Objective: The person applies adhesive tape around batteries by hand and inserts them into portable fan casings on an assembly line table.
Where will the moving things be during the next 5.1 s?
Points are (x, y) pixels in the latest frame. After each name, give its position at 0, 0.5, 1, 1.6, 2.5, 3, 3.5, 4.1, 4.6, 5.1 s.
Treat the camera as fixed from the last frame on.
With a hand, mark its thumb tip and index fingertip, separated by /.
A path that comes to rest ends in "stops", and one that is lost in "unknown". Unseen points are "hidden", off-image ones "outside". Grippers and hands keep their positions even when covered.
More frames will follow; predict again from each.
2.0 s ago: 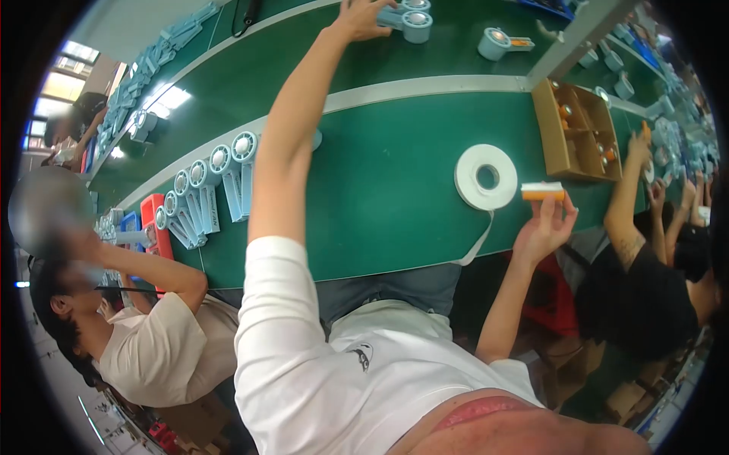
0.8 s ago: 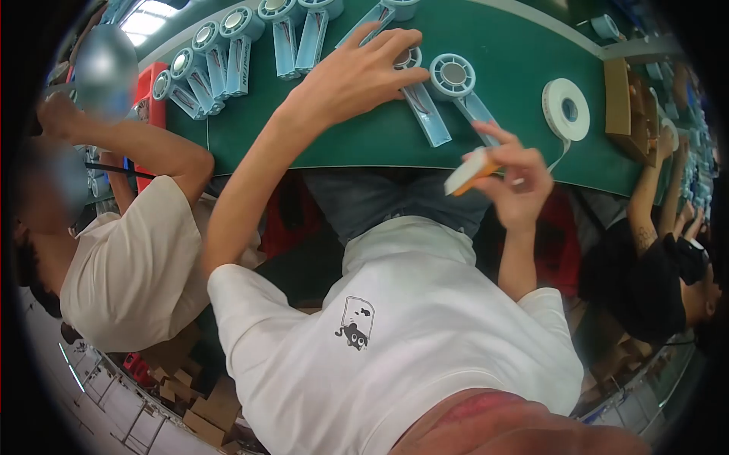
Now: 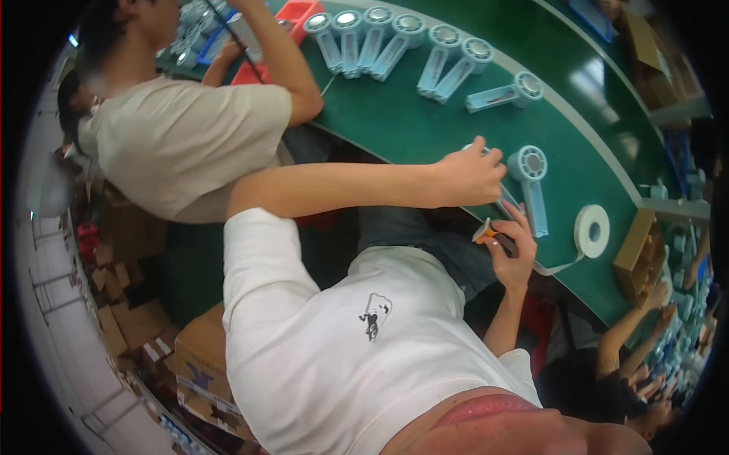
light blue fan casing: (499, 191) (495, 193) (494, 190) (491, 188) (586, 57) (585, 76) (585, 76) (585, 76) hidden hidden
orange battery: (485, 232) (504, 231) (505, 191) (507, 190) (600, 70) (644, 139) hidden hidden hidden hidden
cardboard box divider: (649, 257) (649, 257) (649, 257) (649, 257) (649, 257) (649, 257) (649, 257) (649, 257) (662, 259) (625, 213)
left hand: (475, 187)/(477, 180) (485, 197)/(481, 187) (479, 190)/(481, 184) (478, 192)/(483, 184) (580, 56)/(580, 45) (605, 198)/(622, 199) (500, 256)/(515, 256) (468, 201)/(475, 197) (471, 201)/(479, 201) (473, 201)/(482, 202)
right hand: (488, 238)/(495, 228) (498, 239)/(508, 226) (509, 207)/(507, 195) (507, 199)/(513, 193) (603, 279)/(607, 277) (642, 271)/(646, 278) (634, 269)/(641, 282) (635, 275)/(641, 270) (666, 256)/(665, 256) (632, 218)/(629, 217)

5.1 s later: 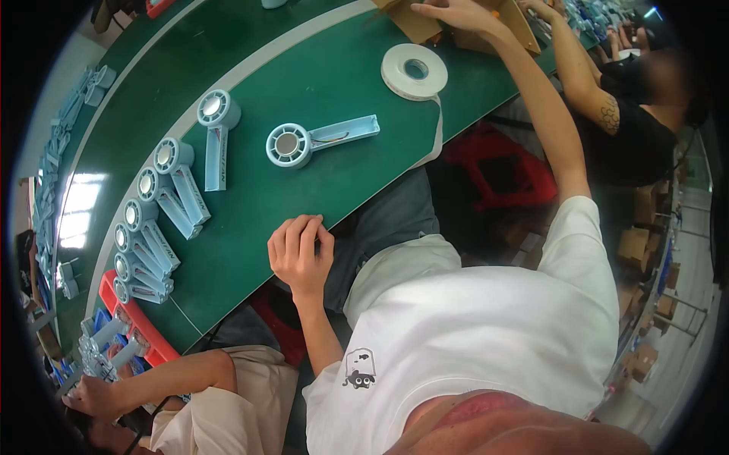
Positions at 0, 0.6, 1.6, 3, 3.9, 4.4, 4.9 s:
orange battery: hidden hidden hidden (467, 60) (477, 83) (458, 145) (467, 140)
cardboard box divider: (412, 16) (424, 2) (351, 245) hidden hidden hidden hidden
left hand: (314, 224)/(316, 219) (312, 222)/(315, 217) (317, 221)/(314, 222) (316, 230)/(315, 229) (341, 216)/(343, 213) (438, 178)/(436, 149) (409, 102)/(438, 80)
right hand: (419, 11)/(419, 12) outside (385, 250)/(382, 249) (457, 193)/(449, 189) (476, 92)/(483, 67) (453, 165)/(464, 123) (471, 140)/(471, 117)

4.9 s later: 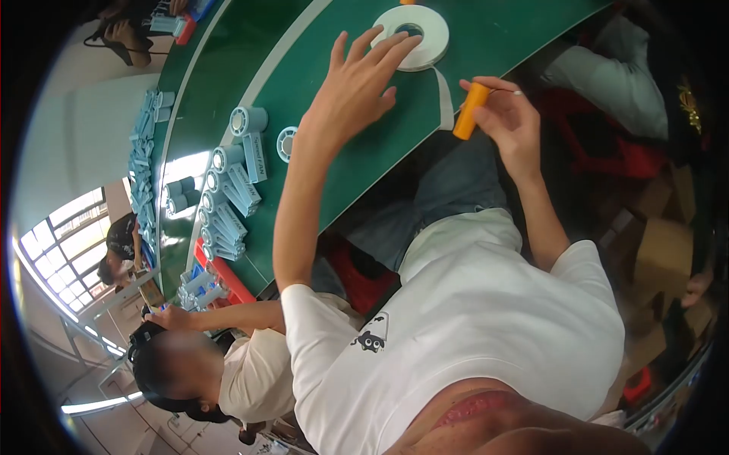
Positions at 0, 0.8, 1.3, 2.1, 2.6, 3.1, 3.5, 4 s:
light blue fan casing: (288, 143) (288, 143) (288, 143) (288, 143) (288, 143) (314, 153) (299, 185) (292, 196)
orange battery: (470, 110) (439, 197) (393, 157) (488, 58) (503, 80) (335, 171) (331, 196) (295, 181)
white tape roll: (410, 36) (315, 120) (344, 145) (341, 165) (423, 63) stops
left hand: (392, 78)/(413, 45) (359, 144)/(320, 100) (374, 179)/(365, 129) (372, 189)/(359, 151) (406, 129)/(397, 98) (323, 168)/(316, 156) (317, 182)/(304, 177) (316, 183)/(303, 185)
right hand: (474, 110)/(475, 78) (446, 201)/(429, 164) (398, 157)/(392, 123) (501, 59)/(509, 45) (517, 78)/(529, 53) (354, 165)/(332, 147) (362, 189)/(341, 171) (344, 158)/(321, 153)

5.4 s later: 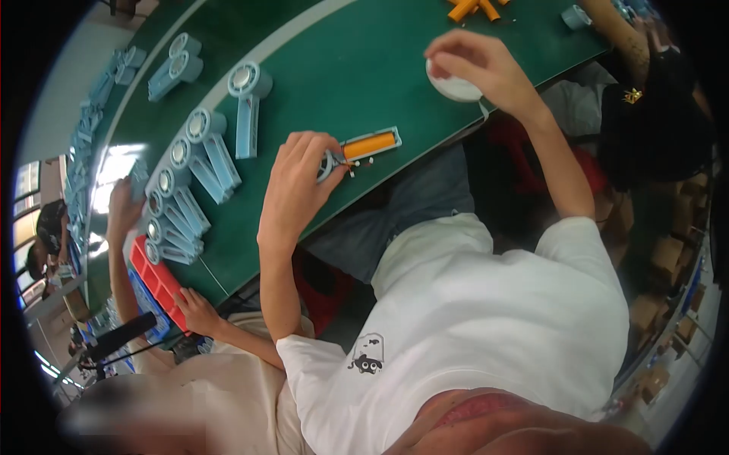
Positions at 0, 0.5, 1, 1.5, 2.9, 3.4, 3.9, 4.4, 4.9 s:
light blue fan casing: (349, 154) outside outside hidden hidden hidden hidden hidden hidden
light blue fan casing: (174, 55) (174, 55) (174, 55) (174, 55) hidden hidden outside (321, 18) (309, 136)
light blue fan casing: (178, 73) (178, 73) (178, 73) (178, 73) (178, 73) (178, 73) outside (338, 45) (324, 89)
orange battery: (369, 146) outside outside hidden hidden hidden hidden hidden hidden
orange battery: hidden (476, 7) (498, 30) (475, 60) (396, 113) (504, 33) (498, 41) (490, 46) (497, 42)
white tape roll: (456, 77) (456, 77) (439, 69) (357, 100) (336, 132) (452, 73) (454, 86) stops
left hand: (341, 170)/(335, 152) outside (428, 104)/(465, 80) (378, 138)/(369, 100) (364, 159)/(329, 122) (443, 107)/(459, 69) outside (341, 74)/(314, 58) (348, 174)/(325, 137)
right hand: (438, 64)/(427, 57) (499, 5)/outside (502, 28)/(502, 10) (474, 56)/(476, 40) (398, 106)/(401, 84) (510, 32)/(518, 21) (503, 38)/(509, 27) (494, 43)/(500, 28) (503, 39)/(510, 26)

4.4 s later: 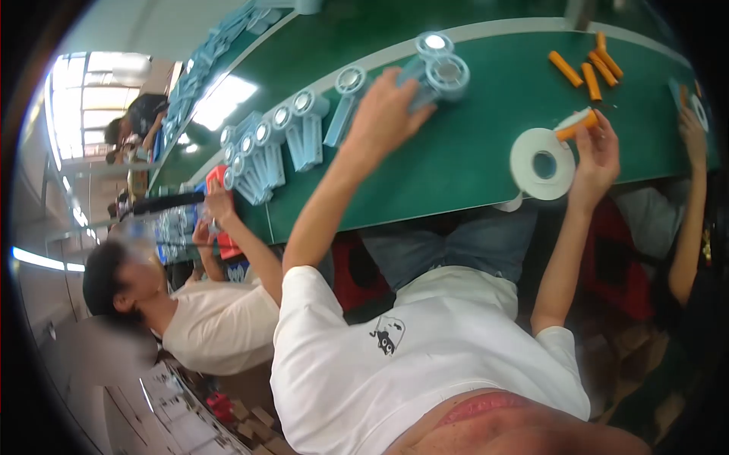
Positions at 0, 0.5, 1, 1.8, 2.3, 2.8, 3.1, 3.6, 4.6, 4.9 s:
light blue fan casing: (429, 49) (379, 153) (387, 167) (369, 139) (319, 166) stops
light blue fan casing: (441, 78) (414, 115) (414, 115) (414, 115) (414, 115) (414, 115) (414, 115) (437, 113) (407, 180) (403, 184)
pair of light blue fan casings: hidden hidden hidden (351, 22) (380, 17) (441, 37) (479, 82) (441, 103) stops
orange battery: (576, 126) (585, 125) (507, 159) (581, 146) (596, 142) (595, 140) (593, 139) (593, 141) (425, 205) (429, 204)
left hand: (430, 108)/(412, 86) (400, 197)/(391, 159) (387, 184)/(388, 144) (384, 149)/(384, 104) (370, 20)/outside (429, 49)/(423, 27) (471, 107)/(469, 71) (416, 131)/(421, 114) (402, 192)/(393, 189) (396, 201)/(387, 196)
right hand: (581, 125)/(593, 111) (590, 123)/(603, 112) (511, 161)/(528, 141) (583, 147)/(602, 131) (602, 141)/(617, 130) (595, 140)/(611, 128) (595, 140)/(609, 129) (593, 143)/(608, 129) (429, 211)/(424, 187) (435, 211)/(431, 182)

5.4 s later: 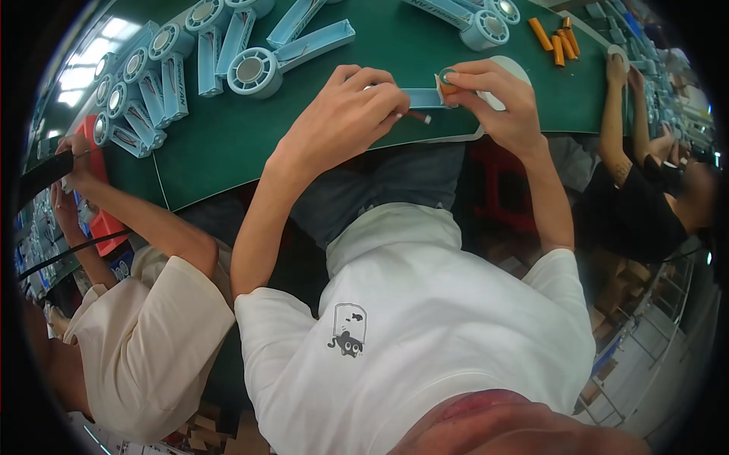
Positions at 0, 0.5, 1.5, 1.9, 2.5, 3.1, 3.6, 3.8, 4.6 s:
light blue fan casing: (412, 99) (409, 98) (406, 100) stops
orange battery: (448, 86) (449, 92) (439, 92) (431, 95) (408, 96) (429, 98) (411, 101) (419, 100) (418, 97)
left hand: (396, 119)/(402, 105) (387, 122)/(396, 115) (381, 120)/(390, 112) (382, 121)/(397, 113) (391, 130)/(400, 111) (383, 122)/(394, 114) (384, 121)/(396, 113) (385, 123)/(397, 112) (389, 112)/(408, 97)
right hand: (457, 96)/(452, 79) (456, 95)/(449, 90) (449, 98)/(441, 90) (446, 101)/(437, 97) (434, 101)/(419, 96) (438, 104)/(442, 103) (420, 102)/(412, 95) (410, 88)/(411, 83) (427, 100)/(419, 88)

